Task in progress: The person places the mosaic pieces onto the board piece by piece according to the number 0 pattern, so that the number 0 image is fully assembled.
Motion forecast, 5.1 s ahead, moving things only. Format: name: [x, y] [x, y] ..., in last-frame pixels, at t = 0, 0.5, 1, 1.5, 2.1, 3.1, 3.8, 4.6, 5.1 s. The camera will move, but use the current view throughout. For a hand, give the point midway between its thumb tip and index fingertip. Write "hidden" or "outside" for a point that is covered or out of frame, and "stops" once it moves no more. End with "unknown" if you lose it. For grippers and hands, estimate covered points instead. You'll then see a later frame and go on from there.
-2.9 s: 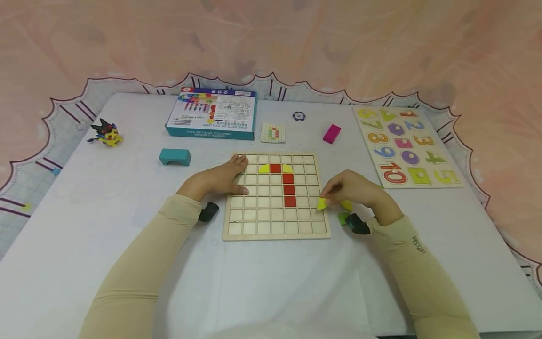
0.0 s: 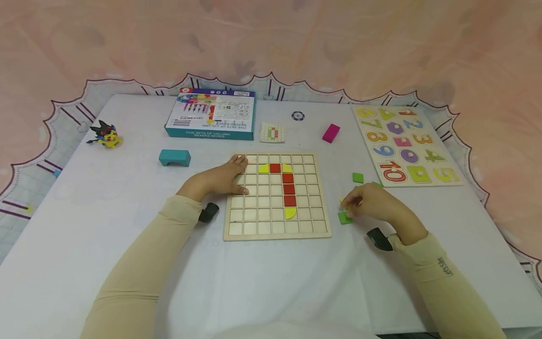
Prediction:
green square tile: [345, 218] [344, 218] [343, 216] [318, 202] [278, 213] stops
right hand: [340, 211] [336, 219] [336, 214] [312, 198] [272, 208] [272, 211] [307, 198] [337, 200] [336, 202]

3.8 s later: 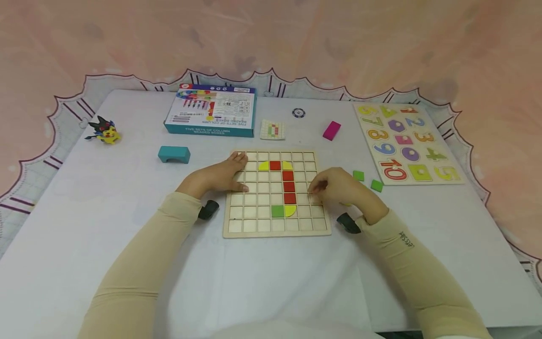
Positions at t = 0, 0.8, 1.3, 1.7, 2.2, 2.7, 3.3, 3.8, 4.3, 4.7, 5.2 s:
yellow quarter-circle tile: [346, 203] [343, 200] [344, 199] [345, 200] [318, 195] [272, 205] [264, 211] stops
right hand: [307, 196] [337, 198] [335, 200] [338, 197] [310, 191] [266, 201] [255, 209] [259, 205] [289, 190] [323, 182] [350, 187]

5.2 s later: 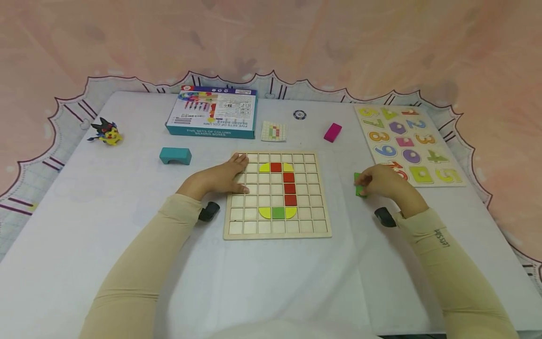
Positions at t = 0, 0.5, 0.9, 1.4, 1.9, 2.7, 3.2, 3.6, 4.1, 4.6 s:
green square tile: [360, 190] [359, 192] [347, 187] [310, 181] [272, 179] [264, 179] stops
right hand: [351, 189] [351, 192] [341, 183] [305, 177] [266, 175] [257, 176] [288, 162] [326, 163] [351, 173] [348, 178]

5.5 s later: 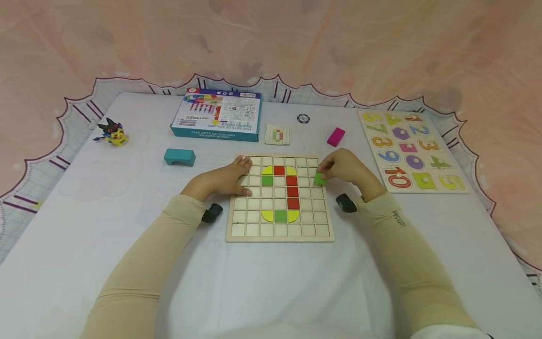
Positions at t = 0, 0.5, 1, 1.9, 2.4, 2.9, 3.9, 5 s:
green square tile: [320, 179] [280, 184] [267, 191] stops
green square tile: [380, 193] [380, 193] [380, 193] [380, 193] [380, 193] [380, 193] [376, 194] [309, 190]
right hand: [314, 175] [273, 180] [260, 187] [284, 177] [336, 169] [372, 184] [366, 193] [307, 185]

